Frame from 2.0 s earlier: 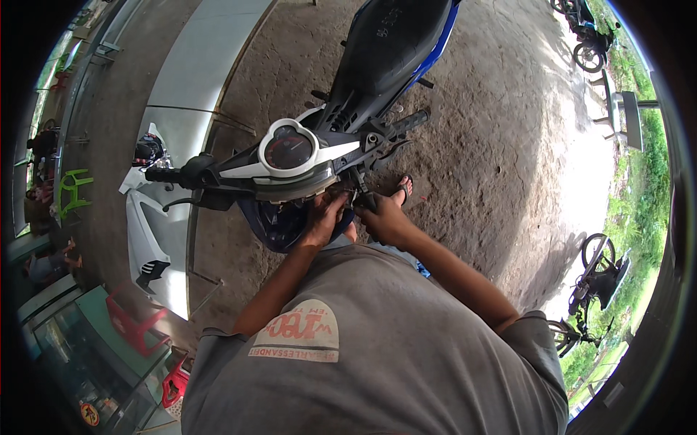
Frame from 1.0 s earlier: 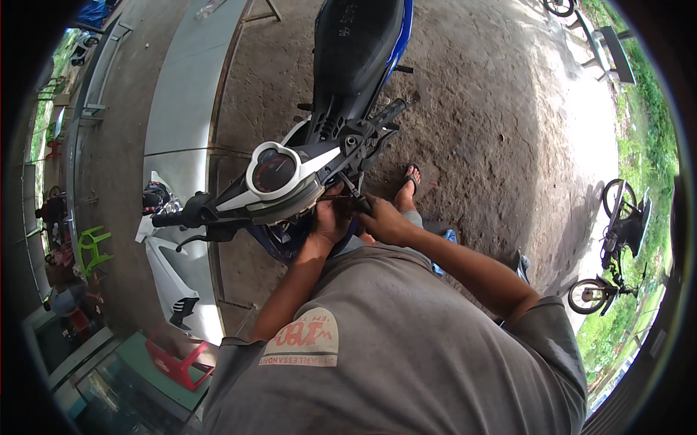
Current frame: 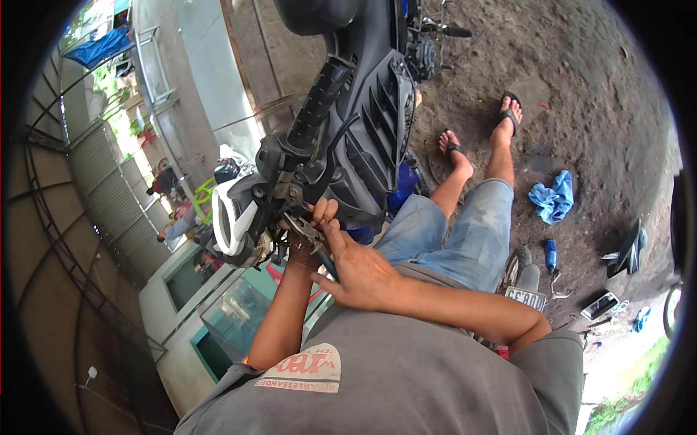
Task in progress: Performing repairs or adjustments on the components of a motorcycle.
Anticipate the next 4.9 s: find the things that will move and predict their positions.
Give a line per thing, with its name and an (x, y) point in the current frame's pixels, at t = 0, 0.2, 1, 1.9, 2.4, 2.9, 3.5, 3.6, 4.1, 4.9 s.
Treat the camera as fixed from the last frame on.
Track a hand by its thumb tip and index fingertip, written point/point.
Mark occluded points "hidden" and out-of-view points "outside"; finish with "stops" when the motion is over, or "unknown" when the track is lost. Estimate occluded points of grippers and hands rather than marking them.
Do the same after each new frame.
pliers with dark green handles: (318, 248) (306, 258) (321, 245) (357, 220) (351, 218) (352, 210) (355, 207) (371, 206) (364, 210) (359, 210)
left hand: (281, 220)/(310, 218) (285, 217)/(306, 224) (312, 207)/(324, 214) (326, 184)/(336, 189) (327, 183)/(334, 186) (328, 183)/(338, 185) (330, 188)/(335, 193) (332, 183)/(338, 191) (327, 179)/(336, 193) (324, 178)/(335, 193)
right hand: (321, 275)/(329, 224) (310, 294)/(326, 240) (319, 278)/(341, 243) (357, 249)/(367, 220) (352, 249)/(367, 235) (351, 246)/(369, 227) (354, 241)/(373, 229) (368, 234)/(375, 209) (364, 234)/(370, 210) (360, 238)/(373, 218)

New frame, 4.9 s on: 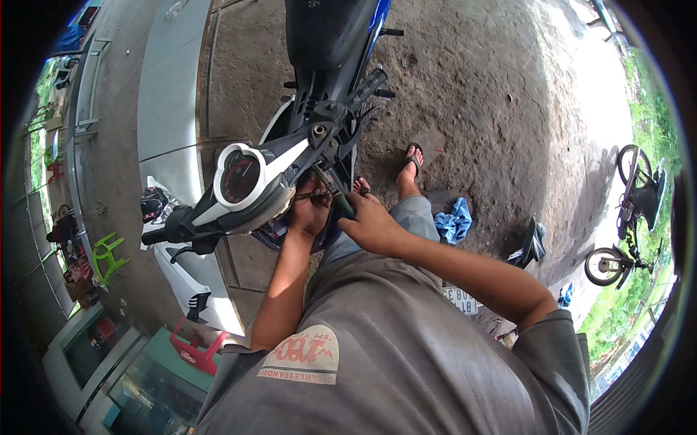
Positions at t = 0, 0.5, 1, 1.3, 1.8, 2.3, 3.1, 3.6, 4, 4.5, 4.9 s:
pliers with dark green handles: (339, 198) (337, 197) (335, 197) (337, 195) (336, 195) (336, 195) (343, 190) (349, 188) (341, 186) (338, 185) (345, 189)
left hand: (309, 171)/(315, 187) (309, 172)/(328, 173) (306, 173)/(328, 168) (305, 172)/(327, 165) (305, 171)/(327, 165) (306, 172)/(328, 166) (312, 174)/(331, 174) (403, 282)/(396, 267) (499, 399)/(529, 331) (501, 403)/(537, 332) (485, 405)/(529, 323)
right hand: (343, 220)/(348, 207) (340, 219)/(343, 206) (339, 220)/(342, 207) (341, 218)/(343, 204) (342, 220)/(342, 211) (342, 220)/(342, 209) (350, 213)/(343, 193) (354, 209)/(348, 189) (344, 211)/(347, 209) (339, 210)/(343, 210) (345, 206)/(341, 187)

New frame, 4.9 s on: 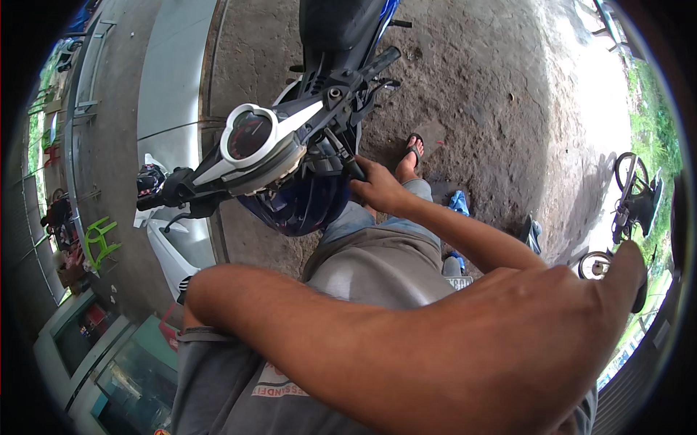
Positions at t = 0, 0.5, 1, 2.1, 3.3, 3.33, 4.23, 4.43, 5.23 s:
pliers with dark green handles: (348, 163) (349, 163) (352, 161) (346, 163) (341, 162) (340, 159) (341, 148) (349, 160) (348, 157)
left hand: (527, 349)/(554, 263) (504, 348)/(540, 250) (469, 345)/(523, 230) (325, 170)/(328, 169) (314, 142)/(320, 155) (315, 141)/(320, 155) (320, 139)/(320, 157) (321, 143)/(321, 159) (323, 147)/(324, 159)
right hand: (348, 180)/(344, 162) (350, 184)/(347, 173) (349, 183)/(344, 166) (347, 183)/(344, 164) (337, 181)/(345, 181) (333, 180)/(343, 186) (349, 185)/(361, 189) (359, 183)/(359, 177) (358, 188)/(369, 200)

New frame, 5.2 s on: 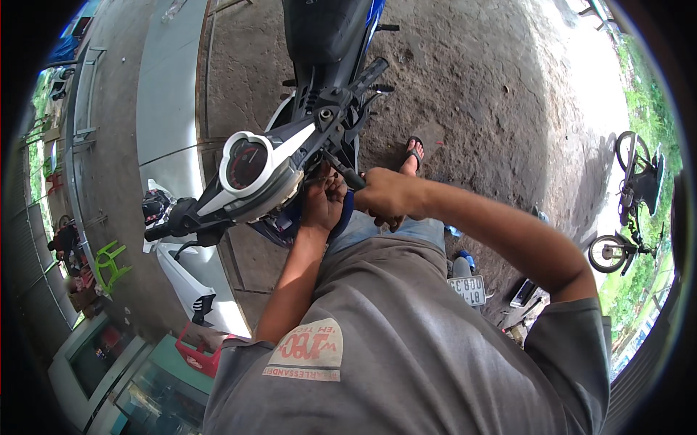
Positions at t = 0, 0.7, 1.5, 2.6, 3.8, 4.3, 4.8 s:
left hand: (323, 164)/(325, 176) (321, 159)/(327, 171) (315, 163)/(320, 173) (312, 162)/(322, 171) (310, 161)/(324, 158) (312, 160)/(320, 169) (313, 164)/(323, 167)
right hand: (359, 204)/(371, 214) (356, 200)/(354, 188) (347, 201)/(355, 199) (348, 203)/(351, 194) (339, 200)/(349, 210) (341, 205)/(349, 210) (350, 205)/(348, 193)

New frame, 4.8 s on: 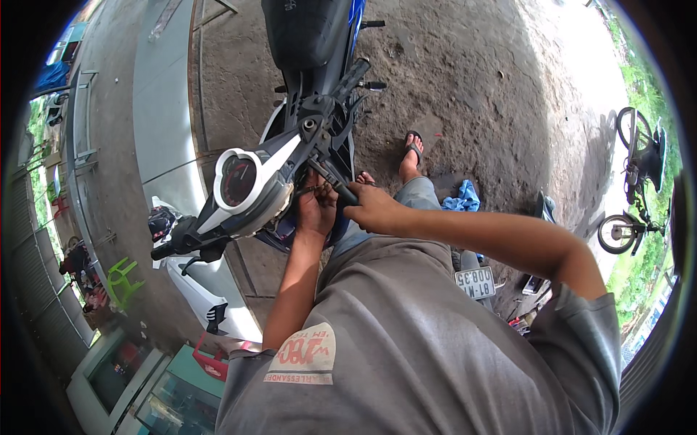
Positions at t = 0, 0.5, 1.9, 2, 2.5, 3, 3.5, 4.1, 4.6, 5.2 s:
pliers with dark green handles: (339, 186) (339, 186) (343, 182) (338, 183) (342, 184) (336, 185) (334, 185) (333, 183) (330, 182) (317, 186)
right hand: (347, 209)/(345, 196) (348, 210)/(346, 196) (355, 205)/(355, 192) (346, 205)/(352, 201) (353, 206)/(346, 190) (347, 209)/(343, 193) (345, 207)/(343, 191) (347, 205)/(345, 191) (342, 202)/(338, 186) (330, 209)/(339, 204)

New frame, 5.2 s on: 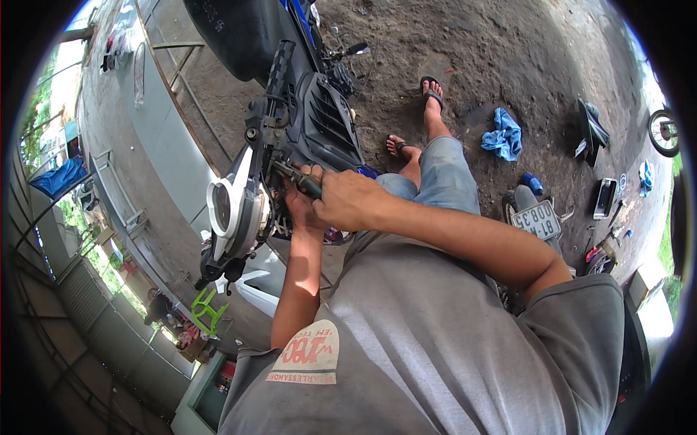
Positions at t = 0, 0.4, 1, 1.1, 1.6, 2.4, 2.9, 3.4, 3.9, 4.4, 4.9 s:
pliers with dark green handles: (304, 181) (301, 177) (308, 175) (307, 176) (424, 114) (474, 56) (447, 59) stops
left hand: (282, 173)/(298, 168) (283, 171)/(299, 166) (284, 170)/(299, 174) (283, 169)/(300, 174) (285, 195)/(295, 187) (303, 160)/(308, 159) (296, 159)/(305, 160) (297, 143)/(289, 135) (297, 122)/(287, 121) stops
right hand: (319, 200)/(334, 189) (318, 195)/(326, 185) (329, 191)/(330, 180) (328, 193)/(330, 181) (426, 129)/(433, 130) (477, 70)/(483, 65) (313, 150)/(307, 154) (310, 143)/(300, 147) (301, 153)/(300, 153) (296, 149)/(296, 147) (293, 149)/(291, 147)

